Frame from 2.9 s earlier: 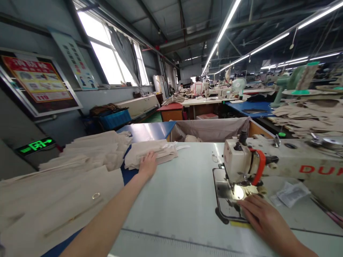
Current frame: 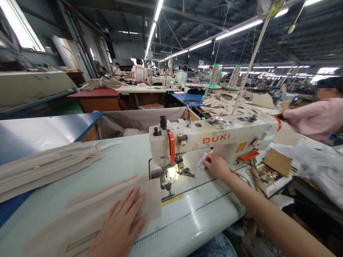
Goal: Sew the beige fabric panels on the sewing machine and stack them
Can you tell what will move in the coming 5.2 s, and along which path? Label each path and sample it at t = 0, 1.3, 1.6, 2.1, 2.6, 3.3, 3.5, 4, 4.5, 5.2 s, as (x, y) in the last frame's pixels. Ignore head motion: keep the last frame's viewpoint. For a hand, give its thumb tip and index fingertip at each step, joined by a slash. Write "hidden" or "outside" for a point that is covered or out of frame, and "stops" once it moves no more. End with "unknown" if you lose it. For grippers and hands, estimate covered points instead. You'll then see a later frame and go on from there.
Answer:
beige zippered fabric panel: (94, 225) (89, 235) (89, 235) (90, 233) (92, 231) (92, 230) (94, 230) (94, 229) (108, 212) (115, 202)
white satin label: (204, 160) (151, 203) (149, 199) (158, 194) (158, 199) (159, 198) (158, 197) (145, 198) (151, 185) (152, 181)
left hand: (142, 217)/(146, 196) (142, 207)/(145, 199) (138, 201)/(144, 191) (148, 201)/(156, 199) (151, 201)/(158, 201) (150, 203)/(158, 201) (149, 202)/(158, 198) (152, 211)/(161, 196) (163, 196)/(167, 183) (163, 190)/(169, 178)
right hand: (205, 161)/(206, 162) (160, 200)/(157, 195) (152, 194)/(159, 198) (159, 190)/(159, 195) (160, 230)/(154, 220) (161, 228)/(155, 221) (163, 210)/(159, 208) (162, 202)/(161, 201) (170, 186)/(170, 187) (171, 181)/(170, 184)

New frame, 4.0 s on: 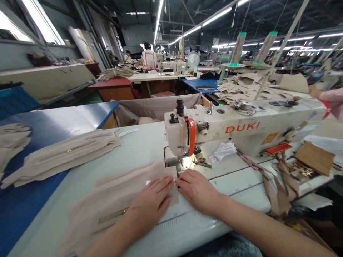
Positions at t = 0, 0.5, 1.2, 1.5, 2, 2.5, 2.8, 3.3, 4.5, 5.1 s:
beige zippered fabric panel: (119, 207) (129, 193) (134, 185) (134, 188) (136, 183) (111, 222) (99, 255) (50, 155) (64, 152) (64, 152)
white satin label: (161, 181) (166, 171) (167, 167) (165, 168) (166, 164) (158, 187) (151, 217) (120, 134) stops
left hand: (169, 195)/(177, 182) (179, 182)/(182, 170) (179, 177)/(184, 166) (178, 177)/(184, 166) (179, 171)/(181, 163) (153, 217)/(140, 184) outside/(122, 236) (81, 159)/(77, 147) unknown
right hand: (178, 188)/(177, 187) (185, 174)/(185, 175) (186, 169)/(185, 171) (186, 170)/(185, 171) (186, 170)/(187, 173) (188, 176)/(185, 177) (188, 179)/(184, 178) (188, 183)/(185, 178) (188, 183)/(185, 179) (217, 163)/(212, 163)

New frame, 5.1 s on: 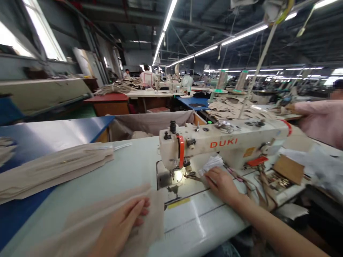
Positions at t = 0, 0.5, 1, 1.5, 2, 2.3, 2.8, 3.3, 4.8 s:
beige zippered fabric panel: (102, 228) (115, 216) (107, 231) (107, 231) (107, 232) (106, 233) (108, 230) (109, 230) (124, 205)
white satin label: hidden (211, 163) (184, 195) (153, 207) (164, 199) (155, 197) (154, 200) (154, 200) (160, 182)
left hand: (144, 200)/(150, 201) (158, 211)/(163, 193) (167, 208)/(166, 193) (150, 207)/(151, 201) (160, 210)/(168, 205) (159, 203)/(165, 203) (162, 203)/(166, 204) (163, 201)/(168, 203) (172, 190)/(176, 181)
right hand: (207, 176)/(203, 177) (214, 166)/(213, 169) (192, 192)/(191, 195) (163, 197)/(163, 197) (158, 198)/(163, 197) (176, 193)/(171, 193) (170, 229)/(165, 221) (170, 229)/(164, 221) (178, 184)/(178, 186)

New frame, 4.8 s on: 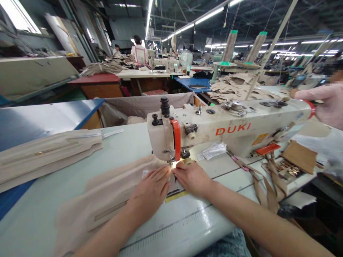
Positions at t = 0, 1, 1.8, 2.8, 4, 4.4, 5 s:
beige zippered fabric panel: (111, 202) (117, 197) outside (27, 157) stops
white satin label: (155, 172) (155, 168) (138, 235) (104, 135) stops
white satin label: hidden hidden hidden hidden (210, 151) (210, 151) (151, 196)
left hand: (168, 182)/(173, 171) (168, 175)/(172, 166) outside unknown
right hand: (176, 175)/(176, 176) (176, 175)/(176, 177) (178, 184)/(174, 185) (183, 191)/(176, 185) (216, 151)/(214, 153) (217, 150)/(216, 152) (161, 191)/(160, 195)

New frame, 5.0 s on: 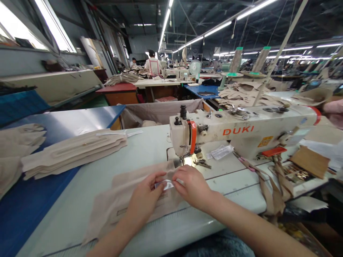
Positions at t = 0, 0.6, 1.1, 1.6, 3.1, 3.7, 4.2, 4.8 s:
beige zippered fabric panel: (131, 200) (126, 203) (124, 202) (127, 200) (134, 189) (138, 181) (139, 182) (139, 184)
white satin label: (167, 184) (165, 182) (172, 179) (175, 178) (177, 171) hidden hidden hidden
left hand: (167, 183)/(167, 175) (156, 183)/(161, 179) (168, 185)/(171, 187) (171, 185)/(176, 186) (177, 174)/(181, 170) (179, 170)/(183, 168) stops
right hand: (175, 182)/(174, 184) (176, 207)/(172, 192) (177, 208)/(171, 195) (178, 207)/(173, 196) (184, 175)/(185, 176) (186, 172)/(186, 173) stops

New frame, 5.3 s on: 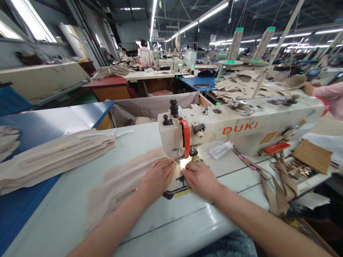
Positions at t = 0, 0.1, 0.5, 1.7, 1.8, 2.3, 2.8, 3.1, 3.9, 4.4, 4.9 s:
beige zippered fabric panel: (130, 187) (122, 197) (109, 231) (53, 157) stops
beige zippered fabric panel: hidden hidden hidden hidden hidden hidden (105, 213) (124, 210) (115, 221) stops
white satin label: hidden hidden (155, 193) (117, 137) stops
white satin label: hidden hidden hidden hidden hidden hidden hidden (218, 150) (183, 187) (163, 193) (172, 185)
left hand: (172, 172)/(176, 167) (168, 179)/(173, 172) outside/(135, 214) outside outside (6, 254)/(34, 232) (154, 195)/(163, 180) (167, 200)/(171, 183) (182, 198)/(184, 185) (160, 195)/(162, 187) (171, 192)/(177, 190)
right hand: (185, 176)/(184, 178) (184, 177)/(183, 179) (184, 186)/(181, 187) (185, 193)/(180, 187) (184, 193)/(180, 186) (182, 188)/(178, 187) (220, 154)/(217, 154) (219, 152)/(219, 154) (193, 182)/(192, 187) (176, 185)/(175, 181) (172, 181)/(174, 179)

